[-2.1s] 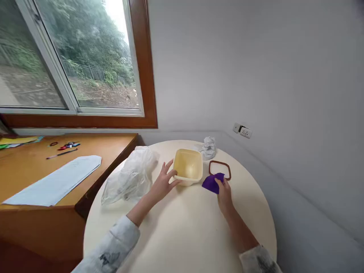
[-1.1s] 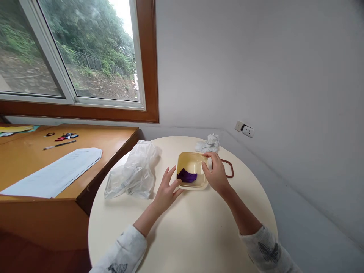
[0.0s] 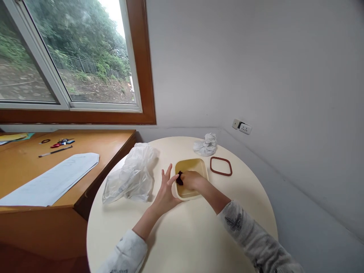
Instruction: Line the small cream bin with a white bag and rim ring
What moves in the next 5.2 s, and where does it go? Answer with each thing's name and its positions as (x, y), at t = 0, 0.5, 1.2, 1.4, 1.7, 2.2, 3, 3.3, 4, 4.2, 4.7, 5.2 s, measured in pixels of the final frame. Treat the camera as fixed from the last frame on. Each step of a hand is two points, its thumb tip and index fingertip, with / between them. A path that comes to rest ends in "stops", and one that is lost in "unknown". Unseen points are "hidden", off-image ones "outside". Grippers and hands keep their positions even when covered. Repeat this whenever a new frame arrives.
small cream plastic bin: (191, 177) (191, 179) (190, 178) (190, 179) (191, 179) (192, 179) (194, 181) (195, 179) (190, 166) (188, 166) (187, 173) (190, 179)
purple cloth: (180, 178) (179, 179) (179, 178) (179, 176) (184, 165) (181, 184) (183, 184) (183, 185) (184, 183) (182, 180) (182, 189) hidden
left hand: (187, 196)/(180, 176) (188, 200)/(181, 177) (187, 198)/(178, 176) (187, 199)/(178, 176) (188, 199)/(179, 178) (188, 196)/(181, 179) (188, 197)/(183, 182) (185, 194)/(183, 179) (176, 184)/(170, 170) (181, 187)/(171, 171) (183, 193)/(174, 173) (184, 194)/(182, 179)
right hand: (183, 183)/(183, 185) (182, 184)/(180, 186) (183, 188)/(181, 188) (181, 188)/(176, 184) (182, 179)/(179, 168) (182, 188)/(181, 190) (187, 189)/(184, 190) (187, 194)/(187, 193) (189, 188)/(182, 182) (185, 186)/(179, 177) (185, 190)/(181, 196) (181, 188)/(179, 191)

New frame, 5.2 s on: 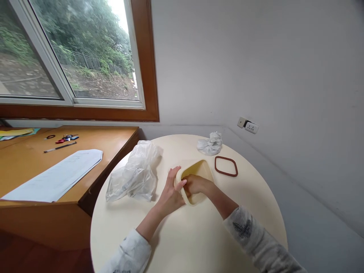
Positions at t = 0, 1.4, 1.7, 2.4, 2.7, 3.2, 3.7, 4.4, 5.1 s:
small cream plastic bin: (195, 180) (191, 171) (193, 173) (195, 178) (193, 176) (194, 175) (194, 174) (193, 181) (193, 179)
purple cloth: hidden (183, 186) (186, 187) (185, 178) (193, 184) (198, 187) (184, 187) (184, 182) (205, 187)
left hand: (189, 195)/(188, 181) (187, 188)/(169, 168) (188, 192)/(171, 167) (187, 193)/(177, 168) (186, 193)/(175, 166) (186, 192)/(173, 163) (186, 187)/(176, 170) (186, 190)/(178, 171) (190, 195)/(175, 167)
right hand: (185, 189)/(183, 191) (186, 192)/(178, 178) (194, 194)/(188, 200) (187, 187)/(186, 188) (201, 190)/(198, 194) (209, 188)/(196, 188) (181, 190)/(177, 180) (181, 186)/(178, 185) (215, 184)/(215, 194)

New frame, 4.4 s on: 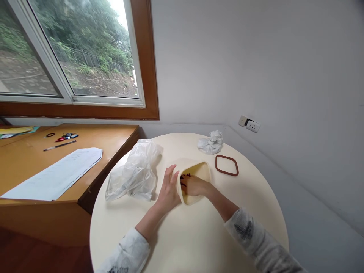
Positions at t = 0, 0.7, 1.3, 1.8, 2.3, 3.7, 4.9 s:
small cream plastic bin: (194, 180) (194, 179) (194, 179) (191, 180) (190, 176) (186, 169) (185, 164)
purple cloth: (184, 181) (206, 188) (209, 159) (178, 162) (185, 205) (194, 182) (218, 175)
left hand: (186, 189)/(179, 171) (191, 195)/(176, 166) (192, 198)/(175, 166) (191, 197)/(173, 166) (188, 193)/(173, 164) (186, 185)/(167, 163) (180, 179)/(163, 164)
right hand: (182, 185)/(178, 184) (216, 184)/(216, 195) (211, 165)/(205, 163) (178, 173)/(169, 160) (189, 197)/(188, 210) (197, 190)/(187, 181) (223, 174)/(219, 170)

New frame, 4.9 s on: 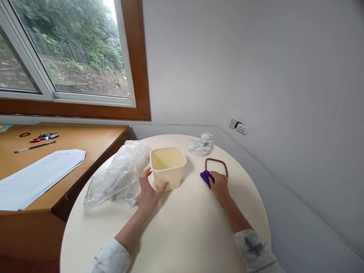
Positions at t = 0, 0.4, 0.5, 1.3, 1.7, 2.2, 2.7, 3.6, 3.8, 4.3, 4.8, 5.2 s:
purple cloth: (206, 177) (207, 178) (207, 177) (200, 186) (186, 213) (180, 226) (190, 225) (174, 184) (172, 184) (162, 210) (195, 199) (196, 211)
brown square rim ring: (217, 169) (217, 169) (218, 169) (211, 179) (194, 197) (184, 199) (179, 201) (173, 208) (174, 207) (176, 198) (175, 201) (178, 195)
left hand: (166, 183)/(149, 168) (161, 183)/(157, 183) (163, 184)/(161, 185) (169, 187)/(171, 180) (179, 190)/(182, 195) (178, 191)/(178, 195) (174, 189)/(175, 192) (166, 182)/(174, 188) (166, 182)/(174, 187) (165, 183)/(171, 186) (167, 181)/(171, 185) (166, 181)/(171, 183)
right hand: (212, 177)/(209, 172) (214, 177)/(211, 173) (214, 177)/(211, 173) (205, 185)/(204, 184) (192, 209)/(189, 207) (187, 220)/(182, 215) (197, 217)/(190, 217) (181, 189)/(173, 182) (179, 187)/(171, 186) (168, 207)/(161, 211) (193, 187)/(198, 198) (191, 193)/(197, 207)

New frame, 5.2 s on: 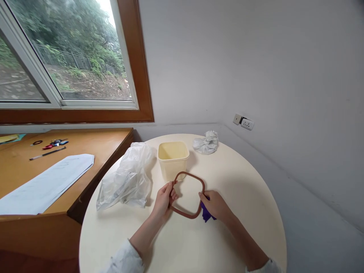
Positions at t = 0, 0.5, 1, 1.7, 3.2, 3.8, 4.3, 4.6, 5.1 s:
small cream plastic bin: (173, 160) (173, 160) (173, 159) (181, 159) (179, 163) stops
purple cloth: (207, 211) (233, 186) (233, 181) (240, 185) (249, 194) stops
brown square rim ring: (187, 195) (219, 172) (219, 167) (219, 170) stops
large white plastic bag: (127, 177) (127, 177) (127, 177) (127, 177) (136, 189) (154, 182) (168, 207) (157, 188) (188, 210)
left hand: (174, 181)/(179, 183) (171, 181)/(160, 174) (178, 176)/(162, 163) (180, 175)/(169, 162) (132, 175)/(130, 181) (86, 160)/(69, 173) (140, 174)/(135, 176) (199, 220)/(203, 214) (173, 236)/(177, 187)
right hand: (199, 192)/(207, 206) (230, 175)/(231, 183) (229, 169)/(231, 179) (242, 170)/(241, 172) (146, 234)/(152, 198) (207, 170)/(208, 173) (196, 183)/(188, 174) (175, 212)/(171, 203) (216, 210)/(217, 208)

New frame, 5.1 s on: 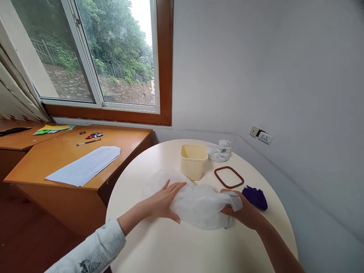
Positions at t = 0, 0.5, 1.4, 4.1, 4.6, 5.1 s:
small cream plastic bin: (193, 162) (193, 162) (193, 162) (193, 162) (194, 168) (193, 172)
large white plastic bag: (196, 203) (201, 200) (213, 205) hidden hidden (201, 144)
left hand: (180, 223)/(188, 183) (164, 202)/(170, 184) (164, 209)/(172, 209) (185, 167)/(188, 158) (190, 152)/(188, 155) (191, 140)/(192, 135)
right hand: (222, 208)/(223, 207) (239, 201)/(241, 202) (198, 224)/(197, 187) unknown

